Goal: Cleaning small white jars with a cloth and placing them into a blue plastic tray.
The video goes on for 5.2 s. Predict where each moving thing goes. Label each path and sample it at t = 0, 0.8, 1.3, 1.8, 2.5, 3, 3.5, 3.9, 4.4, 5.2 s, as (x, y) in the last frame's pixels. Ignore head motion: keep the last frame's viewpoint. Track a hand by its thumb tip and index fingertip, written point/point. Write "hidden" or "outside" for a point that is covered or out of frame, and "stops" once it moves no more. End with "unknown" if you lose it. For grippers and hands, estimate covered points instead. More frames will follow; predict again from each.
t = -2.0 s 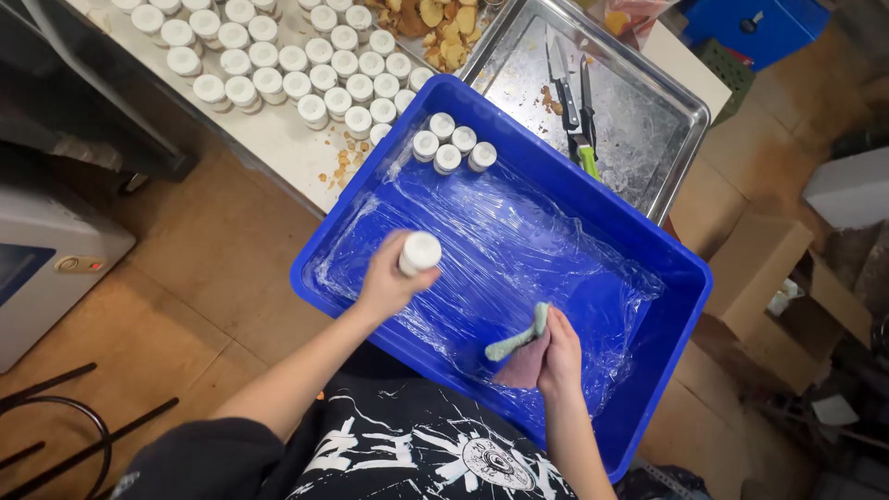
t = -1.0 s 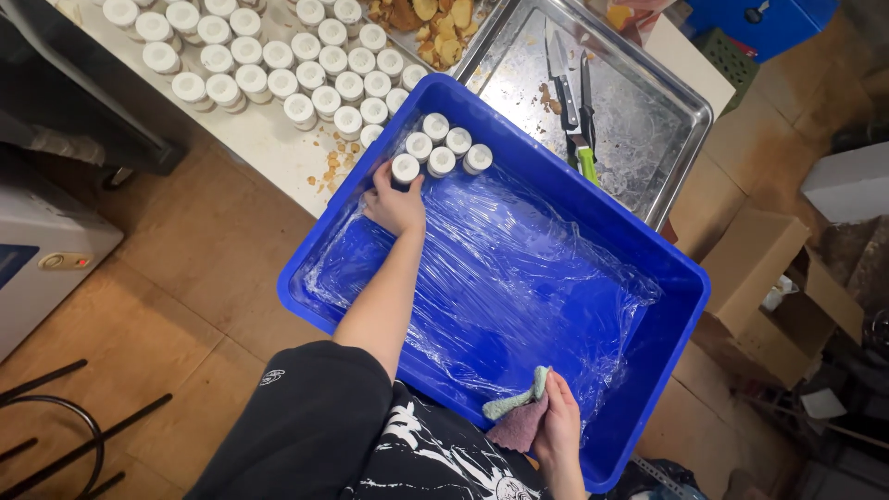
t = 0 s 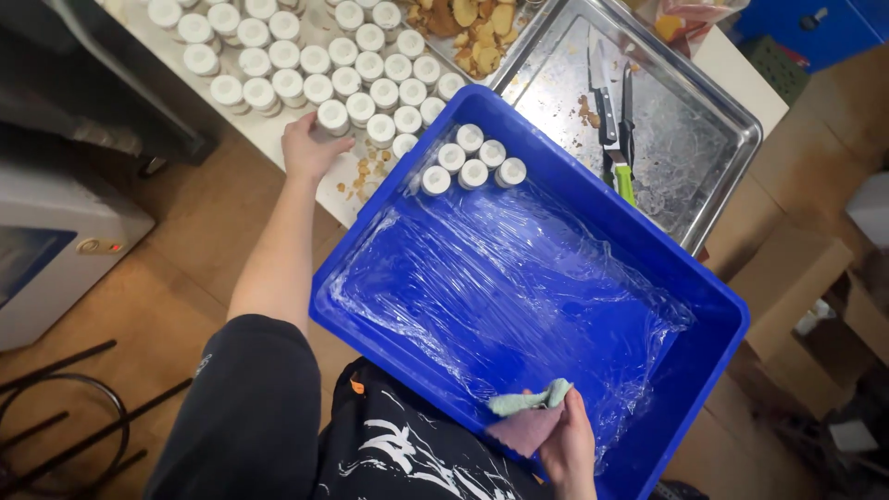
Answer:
small white jar: (332, 118) (429, 285) (573, 422) (627, 461) (644, 498) (623, 489) outside outside (562, 441) (447, 205)
purple and green cloth: (529, 417) (583, 423) (631, 445) outside outside outside outside outside (627, 424) (583, 428)
left hand: (352, 144)/(316, 115) (459, 307)/(427, 277) (598, 448)/(569, 417) (654, 499)/(623, 458) outside/(643, 475) (599, 481)/(643, 487) outside outside (566, 461)/(580, 451) (465, 218)/(439, 206)
right hand: (574, 390)/(556, 387) (585, 427)/(593, 405) (632, 411)/(630, 411) outside outside outside outside/(653, 496) outside (631, 382)/(618, 388) (599, 387)/(587, 387)

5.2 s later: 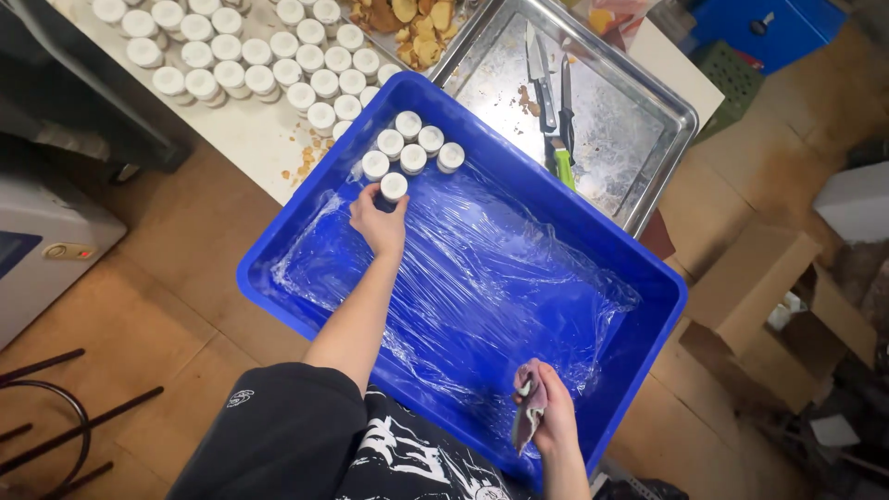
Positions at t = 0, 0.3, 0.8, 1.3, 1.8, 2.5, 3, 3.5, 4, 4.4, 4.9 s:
small white jar: (321, 118) (321, 118) (321, 118) (321, 118) (321, 118) (297, 115) (286, 229) (476, 404) (531, 394) (509, 386) (533, 428)
purple and green cloth: (528, 407) (520, 403) (521, 407) (518, 398) (484, 354) (486, 362) (487, 404) (543, 454) (546, 431) (531, 432) (516, 469)
left hand: (408, 199)/(380, 188) (404, 189)/(377, 181) (405, 188)/(378, 178) (402, 199)/(374, 184) (307, 140)/(292, 119) (310, 130)/(286, 110) (311, 242)/(278, 217) (489, 426)/(471, 392) (544, 422)/(523, 389) (513, 415)/(503, 377) (526, 458)/(529, 417)
right hand: (545, 365)/(533, 365) (537, 362)/(523, 364) (536, 365)/(522, 367) (531, 357)/(517, 361) (520, 350)/(510, 348) (517, 358)/(503, 354) (522, 374)/(528, 363) (592, 406)/(589, 419) (578, 428)/(579, 440) (577, 424)/(563, 418) (543, 470)/(547, 457)

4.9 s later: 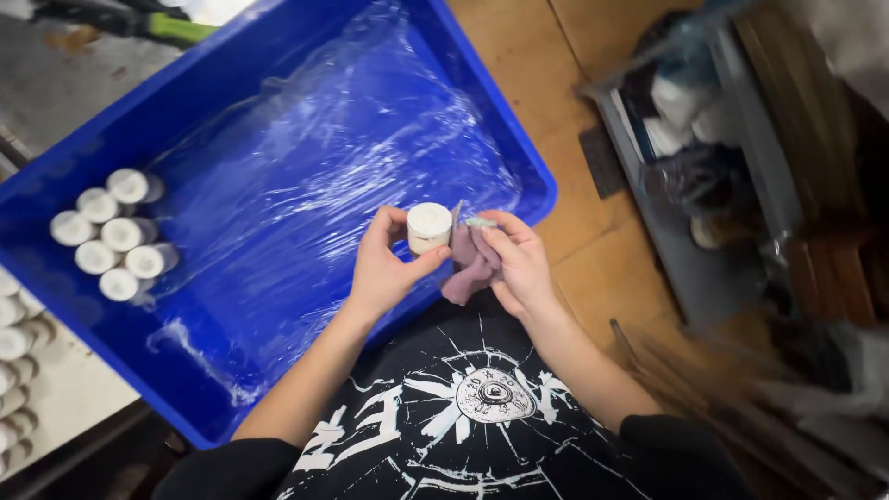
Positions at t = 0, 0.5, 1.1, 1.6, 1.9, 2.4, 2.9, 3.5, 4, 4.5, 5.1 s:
small white jar: (428, 228) (481, 241) (429, 280) (392, 254) (372, 255) (390, 261) (384, 285) (418, 316) (304, 313) (229, 224) (196, 203)
purple and green cloth: (471, 258) (515, 278) (449, 242) (414, 211) (411, 282) (413, 287) (410, 265) (379, 289) (452, 229) (460, 243) (489, 221)
left hand: (446, 252)/(417, 226) (499, 257)/(465, 235) (457, 289)/(419, 258) (424, 270)/(380, 234) (352, 271)/(373, 234) (357, 241)/(385, 245) (378, 255)/(405, 263) (425, 282)/(441, 295) (338, 325)/(324, 293) (255, 211)/(219, 222) (216, 189)/(184, 212)
right hand: (485, 232)/(479, 221) (534, 246)/(532, 224) (442, 231)/(446, 231) (410, 199)/(409, 198) (396, 210)/(396, 209) (382, 213)/(380, 213) (378, 222)/(377, 221) (373, 293)/(369, 287) (439, 181)/(437, 184) (453, 196)/(451, 201) (494, 181)/(489, 185)

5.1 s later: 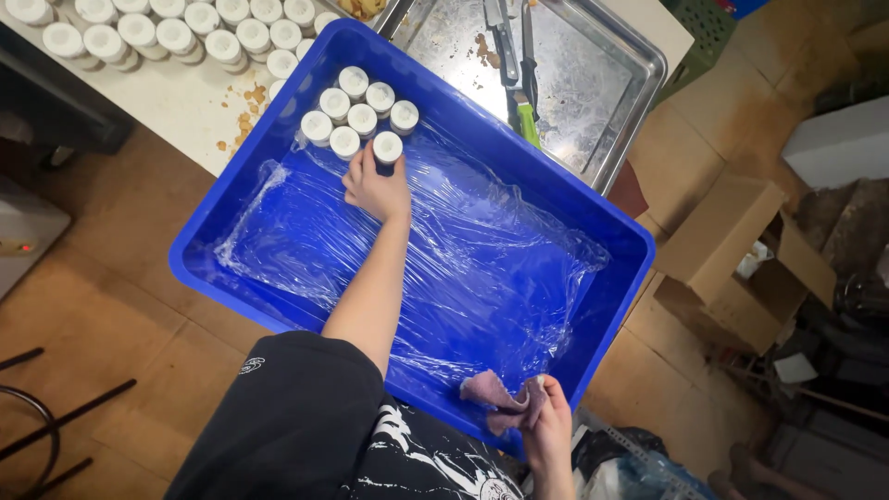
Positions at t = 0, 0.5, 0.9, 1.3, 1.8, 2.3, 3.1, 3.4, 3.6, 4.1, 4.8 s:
small white jar: (225, 49) (225, 49) (225, 49) (225, 49) (195, 60) (119, 85) (459, 388) (474, 387) (472, 376) (473, 375) (437, 413)
purple and green cloth: (503, 400) (517, 410) (515, 398) (465, 335) (408, 338) (468, 345) (482, 402) (480, 390) (473, 388) (481, 406) (457, 427)
left hand: (404, 158)/(373, 142) (405, 151)/(375, 147) (398, 188)/(372, 173) (171, 123)/(156, 109) (250, 93)/(220, 71) (192, 108)/(155, 100) (476, 387)/(462, 337) (472, 394)/(449, 318) (439, 364)/(457, 318) (430, 325)/(467, 329) (420, 339)/(435, 361)
right hand: (539, 385)/(533, 382) (549, 392)/(545, 388) (546, 371)/(540, 374) (504, 330)/(499, 325) (406, 348)/(418, 347) (491, 322)/(489, 317) (497, 363)/(500, 360) (501, 353)/(502, 347) (493, 360)/(500, 352) (485, 389)/(500, 379) (475, 384)/(467, 376)

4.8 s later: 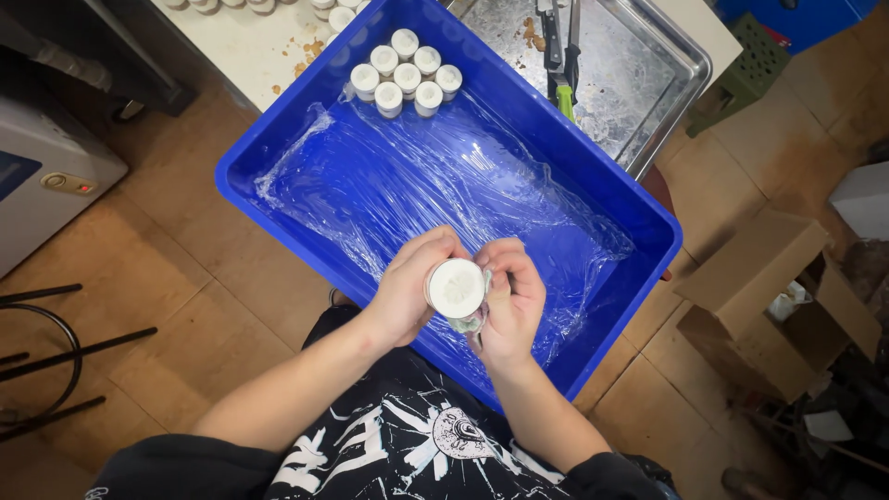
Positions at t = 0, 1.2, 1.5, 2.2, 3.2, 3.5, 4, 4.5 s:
small white jar: (456, 289) (381, 214) (350, 132) (351, 102) (344, 103) stops
small white jar: outside outside outside outside (170, 3) (121, 11) (300, 194) (363, 261)
purple and green cloth: (471, 317) (471, 277) (471, 286) (462, 311) (421, 317) (436, 290) (343, 242) (409, 282)
left hand: (443, 237)/(456, 259) (403, 241)/(392, 201) (378, 144)/(352, 121) (372, 113)/(336, 94) (203, 28)/(165, 5) (164, 35)/(125, 31) (347, 207)/(300, 185) (392, 278)/(360, 233)
right hand: (493, 274)/(486, 273) (485, 232)/(476, 235) (490, 245)/(481, 247) (482, 270)/(474, 272) (432, 296)/(428, 289) (453, 266)/(442, 252) (341, 251)/(363, 219) (414, 265)/(428, 252)

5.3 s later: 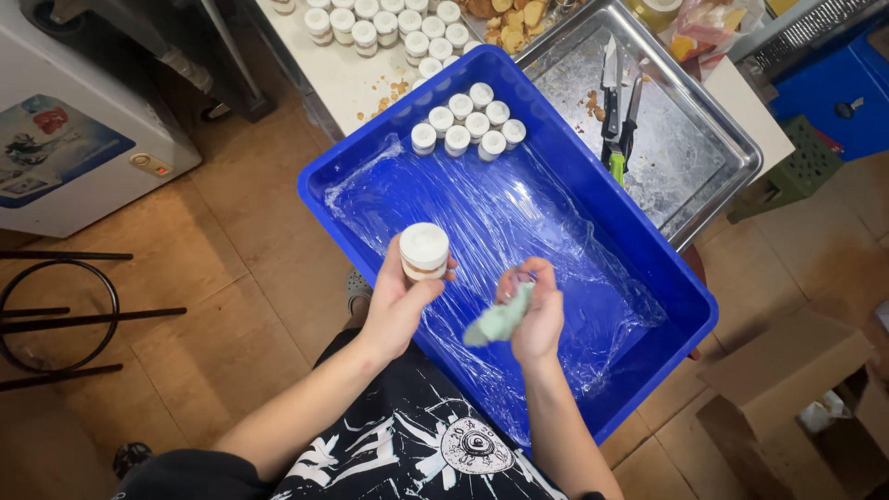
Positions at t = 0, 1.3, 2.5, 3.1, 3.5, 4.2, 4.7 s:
small white jar: (424, 251) (450, 258) (470, 293) (436, 267) (429, 188) (438, 164) (448, 187)
purple and green cloth: (500, 317) (495, 314) (500, 309) (517, 278) (531, 355) (500, 368) (497, 330)
left hand: (443, 279)/(434, 237) (465, 290)/(438, 247) (451, 319)/(465, 266) (440, 309)/(454, 247) (447, 196)/(424, 178) (450, 179)/(412, 161) (318, 73)/(283, 42)
right hand: (539, 281)/(529, 271) (529, 277)/(516, 269) (511, 279)/(510, 274) (534, 233)/(526, 232) (552, 317)/(541, 317) (508, 336)/(506, 335) (510, 313)/(514, 311)

